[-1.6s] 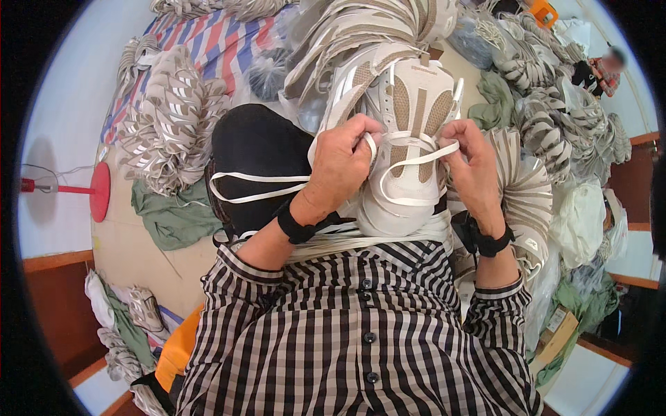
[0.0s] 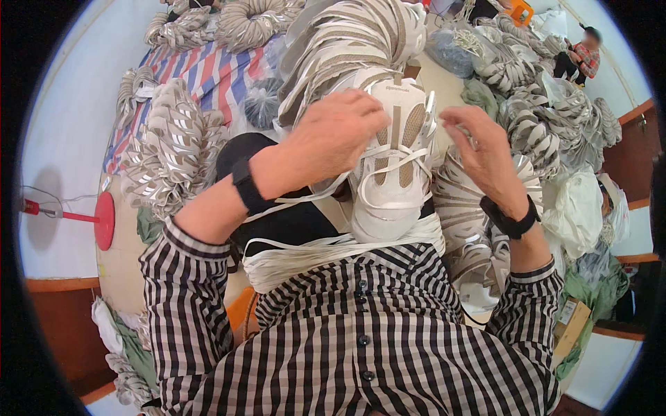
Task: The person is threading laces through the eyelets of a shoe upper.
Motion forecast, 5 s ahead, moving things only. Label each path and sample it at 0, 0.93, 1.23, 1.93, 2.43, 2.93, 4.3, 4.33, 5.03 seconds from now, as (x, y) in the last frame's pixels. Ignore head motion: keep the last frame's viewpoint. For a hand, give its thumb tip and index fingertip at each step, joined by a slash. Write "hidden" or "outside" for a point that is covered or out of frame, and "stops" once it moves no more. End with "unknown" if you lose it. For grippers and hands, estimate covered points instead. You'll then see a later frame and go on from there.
white and tan shoe upper: (395, 161) (389, 168) (390, 169) (401, 173) (404, 173) (406, 180) (400, 173) (401, 173) (397, 166)
flat white shoelace: (395, 155) (385, 178) (389, 180) (402, 182) (409, 181) (417, 184) (408, 176) (409, 176) (398, 161)
left hand: (362, 139)/(382, 121) (358, 161)/(363, 150) (359, 159)/(366, 151) (387, 155)/(384, 153) (399, 151)/(393, 149) (408, 152)/(402, 153) (400, 149)/(396, 149) (400, 149)/(396, 148) (371, 152)/(370, 148)
right hand: (454, 131)/(447, 115) (415, 166)/(413, 156) (418, 171)/(410, 157) (423, 172)/(426, 159) (425, 153)/(434, 152) (434, 157)/(446, 156) (427, 149)/(434, 149) (425, 148)/(433, 147) (410, 119)/(413, 121)

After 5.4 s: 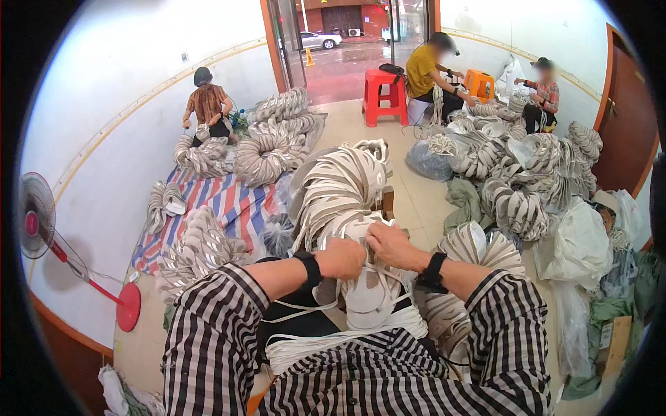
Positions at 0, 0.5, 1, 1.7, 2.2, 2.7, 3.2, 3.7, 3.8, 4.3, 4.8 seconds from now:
left hand: (350, 269)/(348, 266) (352, 264)/(345, 262) (347, 262)/(342, 262) (355, 263)/(346, 264) (353, 261)/(347, 259) (359, 259)/(354, 259) (357, 258)/(351, 258) (358, 231)/(360, 239) (366, 225)/(366, 233) (375, 230)/(378, 227) (375, 227)/(375, 230)
right hand: (368, 238)/(372, 240) (365, 236)/(369, 235) (363, 237)/(368, 235) (367, 238)/(371, 238) (369, 236)/(372, 236) (373, 235)/(376, 235) (372, 234)/(374, 234) (374, 232)/(377, 233) (378, 233)/(381, 234) (382, 228)/(384, 232) (382, 228)/(381, 230)

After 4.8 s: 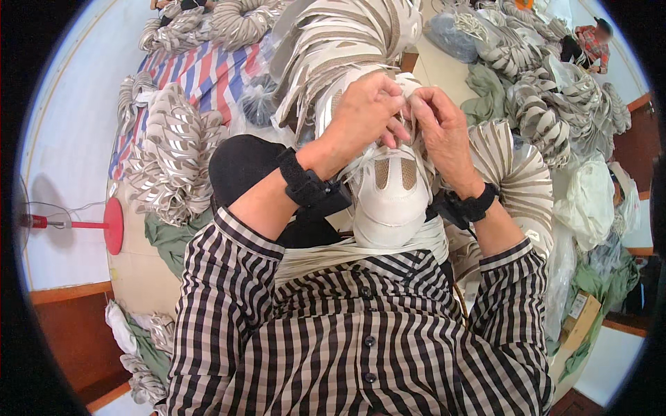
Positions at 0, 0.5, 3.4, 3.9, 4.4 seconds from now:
flat white shoelace: (395, 152) (395, 153) hidden (388, 145) (404, 139)
right hand: (415, 101)/(412, 103) (412, 106)/(412, 107) (440, 183)/(444, 175) (386, 106)/(378, 100) (407, 100)/(416, 129)

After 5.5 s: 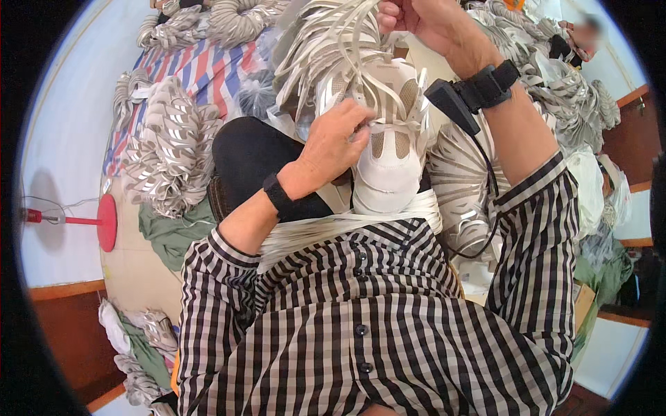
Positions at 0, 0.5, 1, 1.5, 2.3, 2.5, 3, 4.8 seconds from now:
flat white shoelace: (387, 112) (393, 117) (385, 121) (378, 86) (399, 116) (390, 87) (398, 108) (379, 110)
left hand: (362, 130)/(370, 117) (368, 126)/(370, 121) (358, 135)/(361, 123) (405, 129)/(402, 119) (392, 118)/(395, 113) (402, 120)/(406, 114) (391, 154)/(400, 143) (410, 168)/(417, 161)
right hand: outside outside/(393, 10) outside/(413, 5) outside/(408, 8) outside/(405, 18) outside/(403, 19) outside unknown

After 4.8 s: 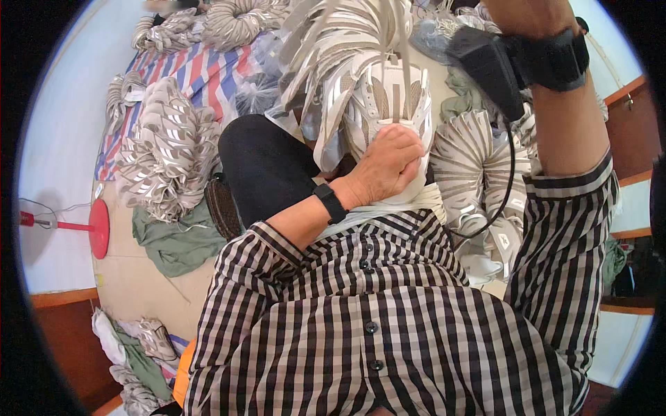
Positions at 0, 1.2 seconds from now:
left hand: (414, 162)/(421, 156) (382, 121)/(375, 117)

